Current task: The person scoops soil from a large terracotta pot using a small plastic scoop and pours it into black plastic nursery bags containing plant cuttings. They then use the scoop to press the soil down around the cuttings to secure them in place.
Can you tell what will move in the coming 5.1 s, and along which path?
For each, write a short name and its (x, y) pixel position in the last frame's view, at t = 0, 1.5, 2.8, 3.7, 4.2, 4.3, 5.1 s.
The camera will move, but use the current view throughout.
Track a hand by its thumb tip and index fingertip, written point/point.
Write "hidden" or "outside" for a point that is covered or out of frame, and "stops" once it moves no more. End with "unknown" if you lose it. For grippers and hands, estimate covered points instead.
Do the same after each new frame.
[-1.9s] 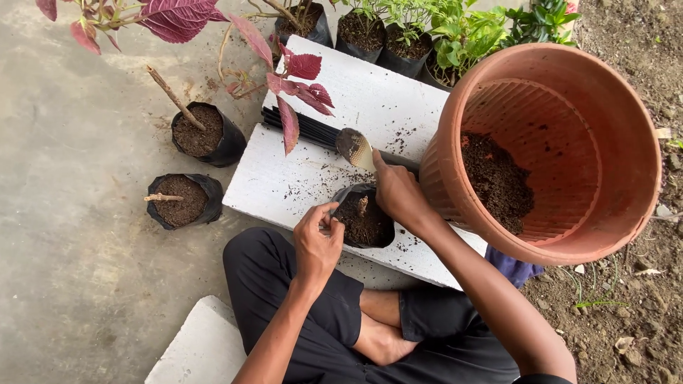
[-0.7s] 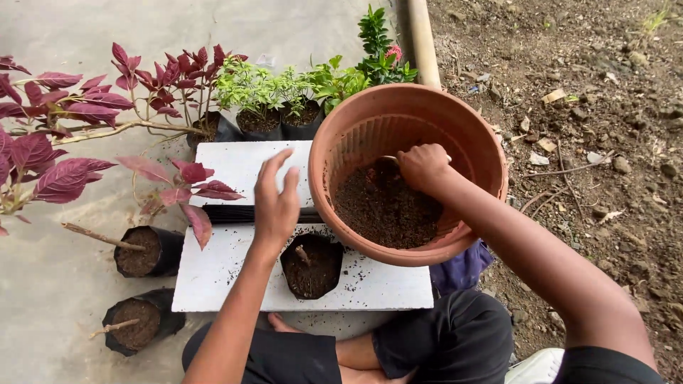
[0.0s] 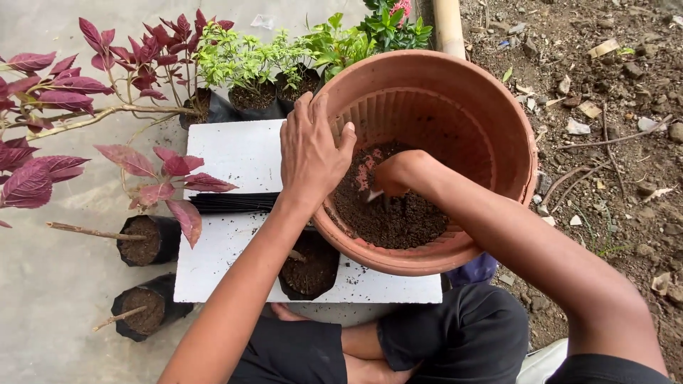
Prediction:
small cream plastic scoop: (375, 194) (374, 177) (385, 145) (321, 258) (312, 228) (315, 235) (314, 266)
left hand: (346, 122)/(326, 95) (338, 118)/(321, 90) (291, 240)/(293, 231) (281, 237)/(285, 225) stops
right hand: (393, 184)/(388, 192) (391, 171)/(400, 183) (412, 156)/(409, 150) (335, 287)/(342, 256) (351, 270)/(331, 234) (353, 269)/(332, 233) (340, 272)/(350, 280)

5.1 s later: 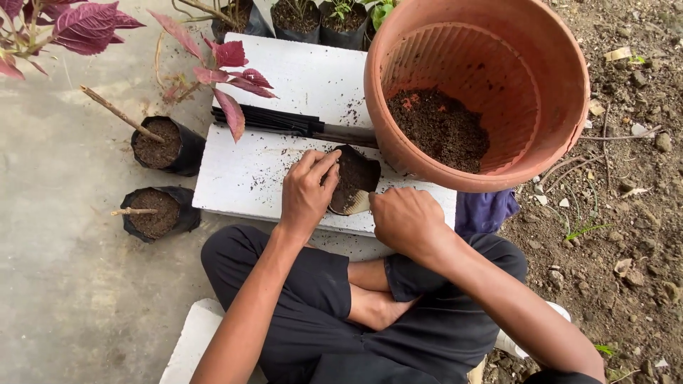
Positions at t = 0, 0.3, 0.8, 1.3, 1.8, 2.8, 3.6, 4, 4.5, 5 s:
small cream plastic scoop: (360, 202) (365, 188) (365, 174) (364, 179) (364, 186) (360, 210) (444, 136) (443, 105) (434, 125) (419, 126)
left hand: (334, 165)/(339, 154) (333, 165)/(338, 153) (336, 167)/(341, 157) (340, 171)/(345, 160) (338, 175)/(343, 164) (345, 173)/(352, 161) (413, 72)/(405, 45) (432, 93)/(422, 61) (434, 88)/(427, 69) (436, 88)/(432, 72)
right hand: (387, 208)/(392, 219) (398, 208)/(404, 214) (392, 185)/(393, 194) (383, 190)/(383, 197) (387, 198)/(379, 195) (380, 223)/(372, 216) (481, 166)/(481, 142) (446, 105)/(454, 108) (437, 120)/(440, 125) (434, 124)/(437, 130)

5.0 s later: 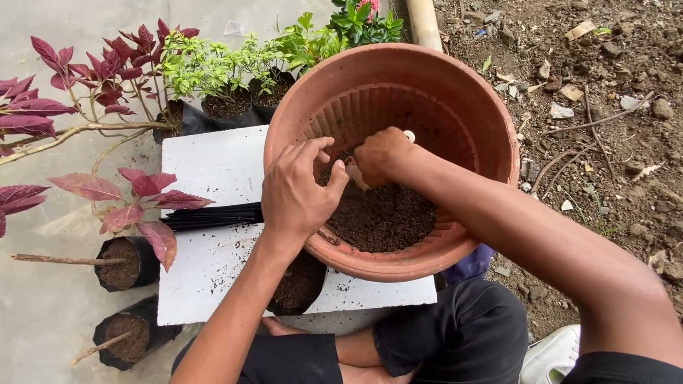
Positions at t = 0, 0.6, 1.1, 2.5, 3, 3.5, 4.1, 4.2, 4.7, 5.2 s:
small cream plastic scoop: (360, 174) (349, 194) (351, 189) (302, 293) (310, 253) (290, 248) (295, 247) (292, 244) (296, 259) (297, 245)
left hand: (334, 166)/(331, 145) (332, 166)/(327, 147) (328, 168)/(325, 150) (275, 275)/(275, 249) (271, 271)/(274, 258) (271, 266)/(274, 259) (270, 268)/(273, 264) (270, 268)/(273, 264) (268, 267)/(273, 262) (272, 273)/(275, 269)
right hand: (373, 170)/(381, 171) (350, 181)/(362, 177) (360, 174)/(366, 178) (330, 332)/(326, 289) (342, 296)/(315, 258) (341, 281)/(306, 249) (335, 269)/(309, 244) (333, 270)/(307, 239) (335, 283)/(313, 252) (335, 269)/(311, 243)

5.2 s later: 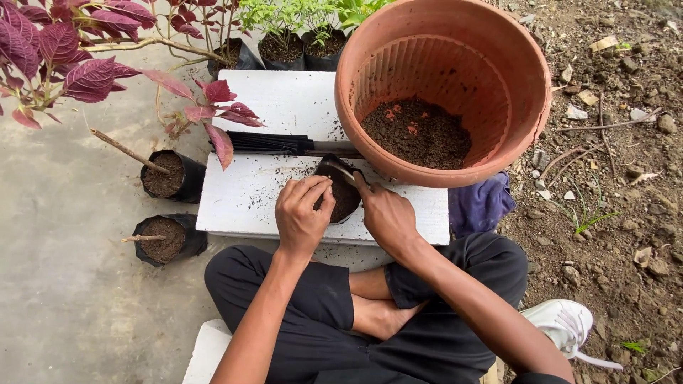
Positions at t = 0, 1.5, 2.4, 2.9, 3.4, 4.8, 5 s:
small cream plastic scoop: (347, 173) (424, 163) (416, 136) (431, 106) (400, 136) (344, 175) (343, 171)
left hand: (327, 187)/(330, 185) (405, 182)/(402, 165) (401, 183)/(400, 165) (302, 180)/(305, 168) (318, 193)/(313, 178) (325, 174)/(325, 172) (325, 175)/(325, 173)
right hand: (379, 197)/(359, 175) (451, 157)/(450, 153) (439, 138)/(450, 153) (451, 131)/(441, 110) (421, 161)/(418, 126) (377, 200)/(356, 178) (377, 193)/(358, 174)

